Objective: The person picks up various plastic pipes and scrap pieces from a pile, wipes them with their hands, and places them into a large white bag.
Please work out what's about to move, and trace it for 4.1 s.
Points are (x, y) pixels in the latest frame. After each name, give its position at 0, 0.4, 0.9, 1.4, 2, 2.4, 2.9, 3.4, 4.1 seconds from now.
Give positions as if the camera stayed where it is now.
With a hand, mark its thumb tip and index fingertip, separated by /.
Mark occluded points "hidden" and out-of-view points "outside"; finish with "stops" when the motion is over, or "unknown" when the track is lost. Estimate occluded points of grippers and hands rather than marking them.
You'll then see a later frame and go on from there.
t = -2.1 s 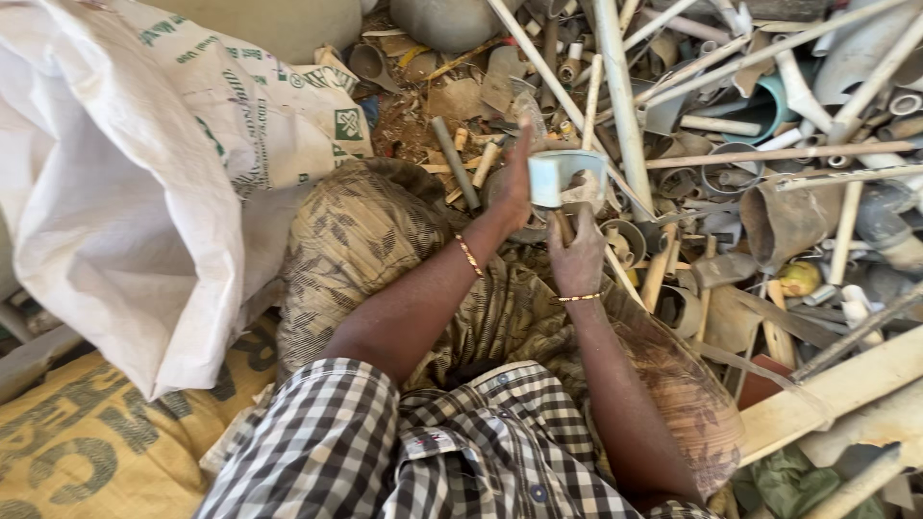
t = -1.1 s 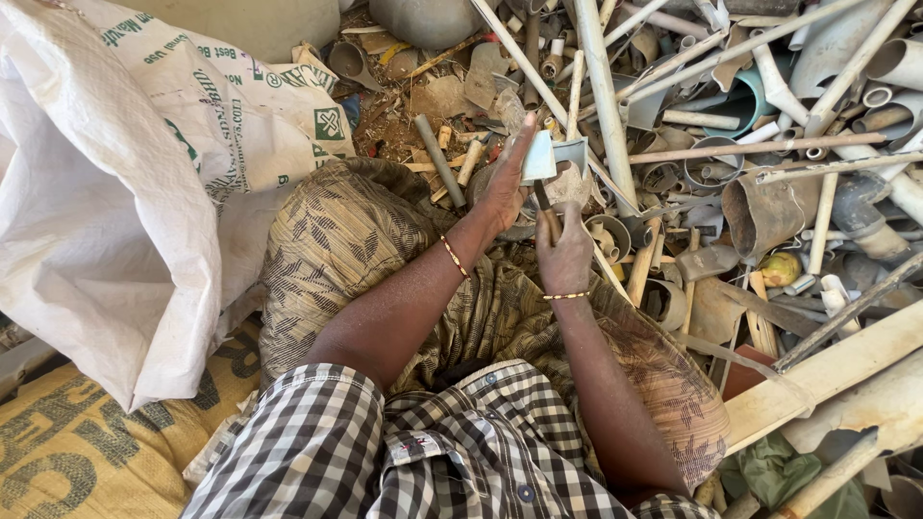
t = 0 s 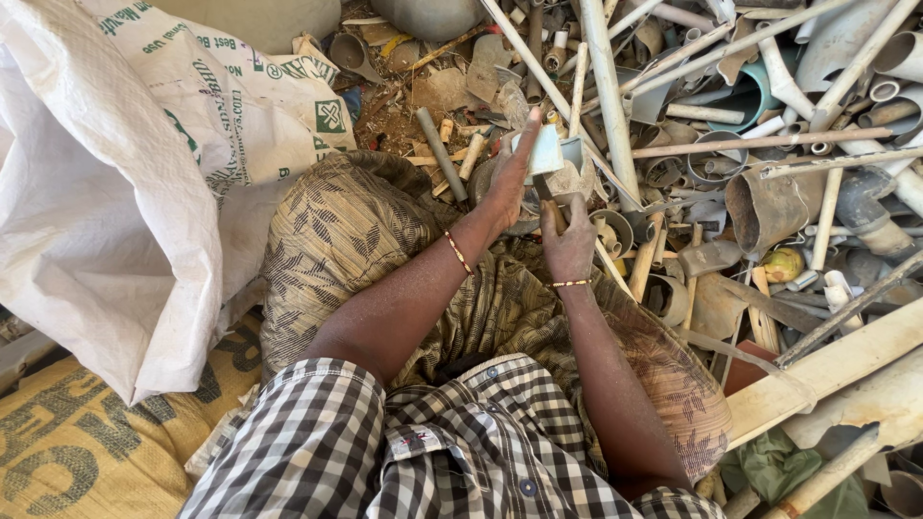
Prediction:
light blue plastic pipe fitting: (548, 150) (546, 151) (543, 152) (546, 161) (549, 161) (546, 165) (549, 167) (565, 187) (216, 181)
wooden-handled knife: (549, 205) (549, 205) (559, 203) (551, 219) (549, 218) (562, 217) (562, 214) (654, 243) (671, 248)
left hand: (531, 122)/(529, 132) (529, 122)/(529, 134) (529, 125)/(510, 134) (538, 132)/(532, 136) (540, 137)/(527, 138) (546, 140)/(526, 137) (548, 144)/(535, 141) (578, 215)/(548, 141) (239, 172)/(140, 103)
right hand: (547, 200)/(557, 204) (546, 203)/(555, 205) (563, 207)/(565, 209) (559, 210)/(554, 217) (561, 212)/(547, 212) (565, 211)/(563, 219) (562, 208)/(567, 217) (652, 246)/(667, 251) (681, 236)/(697, 240)

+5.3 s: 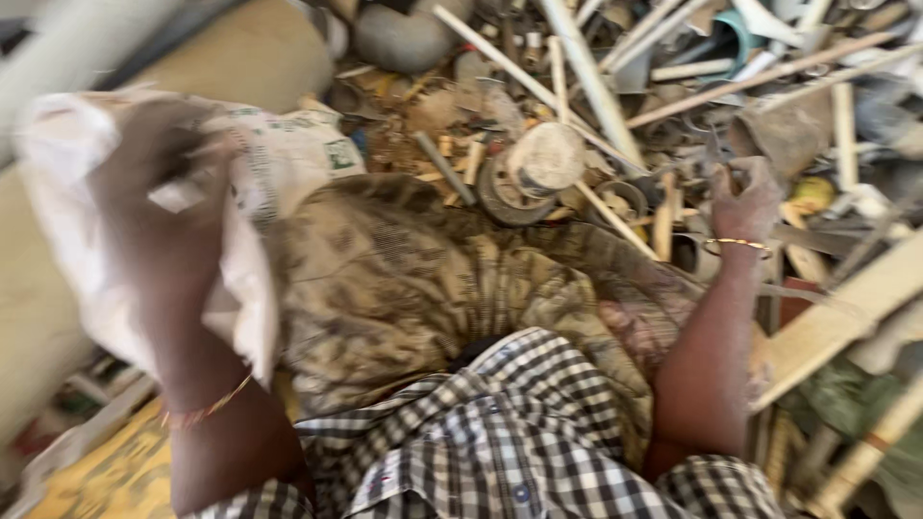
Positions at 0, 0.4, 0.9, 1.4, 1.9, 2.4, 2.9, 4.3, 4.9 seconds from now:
wooden-handled knife: (717, 156) (714, 166) (625, 108) (571, 95) (574, 98) (553, 94) (551, 108) (577, 210) hidden
short white pipe with red-taped end: (560, 81) (560, 81) (560, 81) (560, 81) (559, 74) (515, 90) (515, 96) (588, 122) (713, 176)
long thin white pipe: (516, 72) (516, 72) (516, 72) (516, 72) (476, 33) outside (523, 100) stops
left hand: (233, 142)/(212, 117) (559, 44)/(558, 37) (502, 48)/(504, 41) (502, 39)/(501, 32) (501, 50)/(502, 41) (499, 48)/(498, 37) (470, 38)/(456, 22) (539, 158)/(552, 156) (588, 184)/(584, 171)
right hand: (719, 169)/(737, 170) (717, 178)/(721, 168) (618, 111)/(619, 112) (572, 108)/(579, 104) (568, 111)/(575, 110) (544, 107)/(551, 90) (547, 123)/(554, 118) (610, 173)/(605, 168) (675, 167)/(664, 164)

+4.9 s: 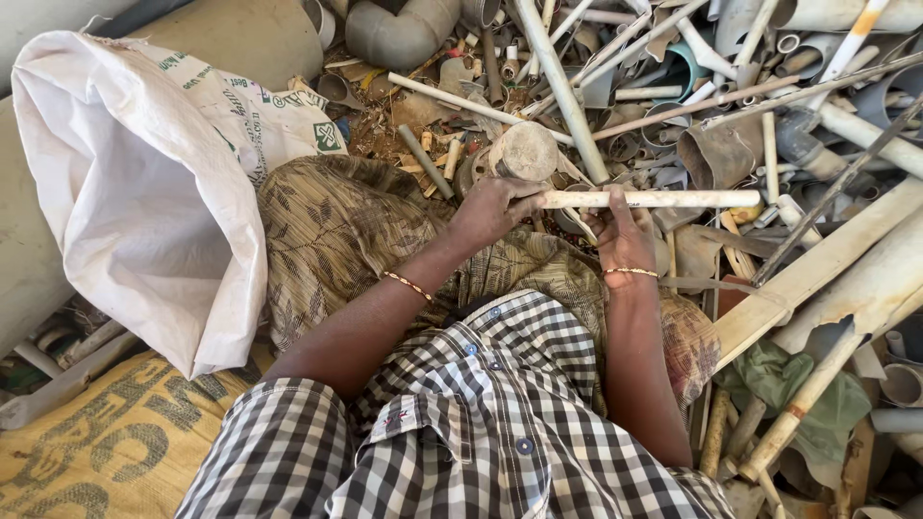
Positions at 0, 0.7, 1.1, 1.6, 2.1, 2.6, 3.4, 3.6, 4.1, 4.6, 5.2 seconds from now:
short white pipe with red-taped end: (646, 199) (673, 244) (628, 223) (644, 215) (671, 241) (662, 188) (665, 185) (729, 205) (755, 244) (769, 269) (756, 262)
strip of red tape: hidden (546, 230) (550, 213) (532, 218) (532, 217) (556, 270) (586, 305) (597, 290) (586, 270) (586, 255) (578, 251)
left hand: (541, 202)/(539, 191) (527, 202)/(546, 221) (550, 225)/(554, 212) (526, 207)/(533, 205) (521, 205)/(526, 192) (546, 230)/(556, 242) (576, 306)/(566, 324) (582, 291)/(579, 309) (561, 245)/(567, 257) (580, 262)/(546, 259) (584, 271)/(575, 269)
right hand: (617, 191)/(608, 189) (634, 247)/(638, 237) (624, 223)/(610, 218) (607, 221)/(609, 213) (625, 246)/(635, 230) (634, 216)/(634, 197) (686, 191)/(643, 218) (755, 211)/(699, 232) (772, 243)/(710, 253) (766, 259)/(716, 258) (755, 253)/(700, 252)

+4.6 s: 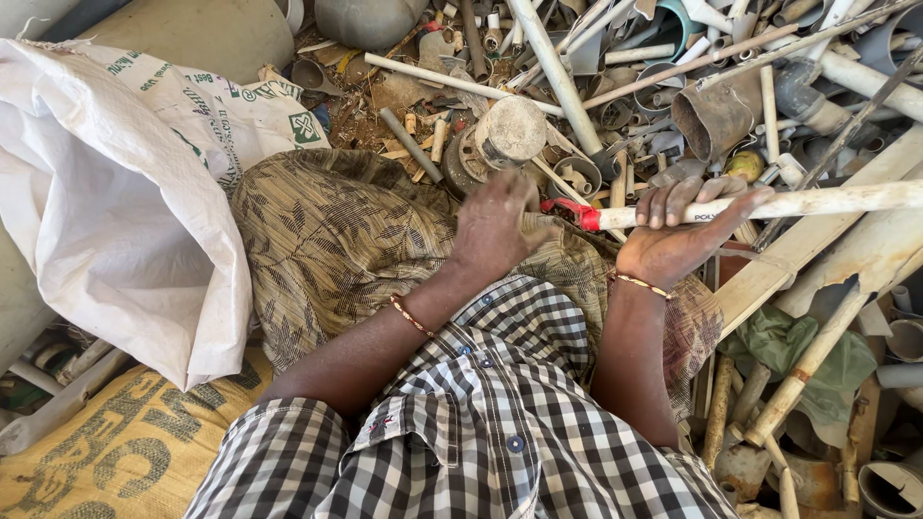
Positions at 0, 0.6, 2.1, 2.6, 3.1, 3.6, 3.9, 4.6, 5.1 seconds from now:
short white pipe with red-taped end: (764, 206) (751, 199) (700, 157) (734, 160) (743, 178) (754, 206) (799, 202) (767, 179) (717, 166)
strip of red tape: (574, 211) (566, 208) (575, 228) (577, 213) (566, 215) (591, 222) (591, 234) (513, 185) (461, 156)
left hand: (569, 219)/(534, 219) (574, 227)/(565, 227) (559, 200)/(567, 189) (562, 224)/(576, 199) (559, 202)/(575, 211) (560, 242)/(578, 247) (570, 245)/(572, 259) (493, 143)/(494, 150) (451, 157)/(458, 158)
right hand: (762, 197)/(709, 201) (749, 192)/(692, 197) (717, 145)/(674, 173) (671, 159)/(660, 167) (747, 167)/(696, 203) (750, 182)/(699, 200) (770, 180)/(719, 192) (771, 164)/(718, 193) (703, 163)/(682, 167)

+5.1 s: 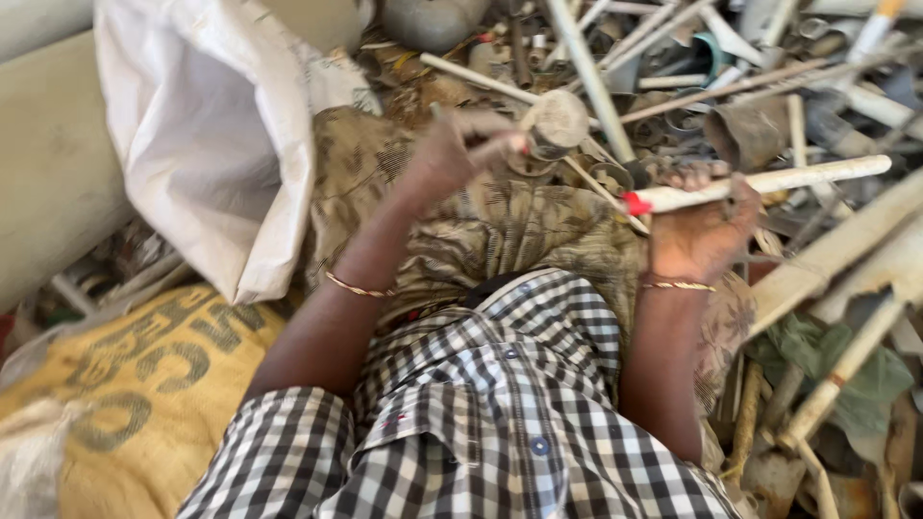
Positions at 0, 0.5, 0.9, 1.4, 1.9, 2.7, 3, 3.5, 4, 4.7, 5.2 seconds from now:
short white pipe with red-taped end: (757, 183) (660, 215) (638, 207) (625, 190) (675, 206) (672, 224) (668, 207) (604, 179) (635, 166) (572, 154) (535, 127)
strip of red tape: (522, 146) (69, 224) hidden hidden hidden hidden hidden hidden hidden hidden hidden
left hand: (513, 146)/(519, 147) (55, 210)/(65, 230) (91, 254)/(75, 250) (500, 234)/(501, 180) (530, 222)/(534, 198) (517, 190)/(513, 185) (524, 186)/(521, 175) (537, 174)/(541, 152) (494, 133)/(508, 137) (516, 118)/(521, 125) (524, 82)/(527, 78)
right hand: (743, 179)/(723, 183) (674, 177)/(660, 187) (653, 184)/(640, 187) (595, 183)/(590, 186) (613, 201)/(611, 197) (581, 205)/(587, 200) (593, 195)/(601, 190) (586, 171)/(580, 175) (590, 156)/(595, 147) (559, 175)/(557, 162) (535, 156)/(546, 144)

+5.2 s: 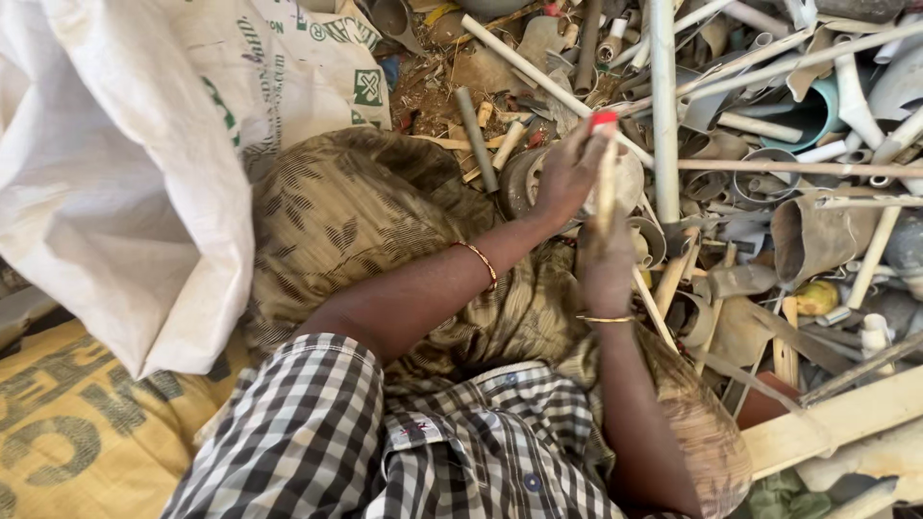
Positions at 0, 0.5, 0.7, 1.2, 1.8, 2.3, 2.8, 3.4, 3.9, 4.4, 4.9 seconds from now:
short white pipe with red-taped end: (604, 185) (594, 183) (592, 190) (638, 215) (621, 213) (615, 206) (624, 199) (632, 203) (621, 224) (598, 236) (688, 205)
left hand: (610, 130)/(612, 114) (578, 117)/(607, 119) (576, 118)/(607, 130) (592, 123)/(601, 113) (599, 124)/(590, 139) (599, 146)/(598, 135) (622, 151)/(606, 139) (629, 148)/(626, 139) (604, 127)/(614, 138) (595, 120)/(590, 138) (605, 135)/(595, 126)
right hand: (593, 220)/(611, 206) (581, 218)/(591, 208) (584, 224)/(577, 221) (639, 225)/(617, 216) (618, 218)/(598, 210) (605, 224)/(621, 212) (616, 221)/(629, 213) (617, 219)/(612, 221) (636, 226)/(606, 245) (611, 254)/(601, 260) (686, 229)/(686, 223)

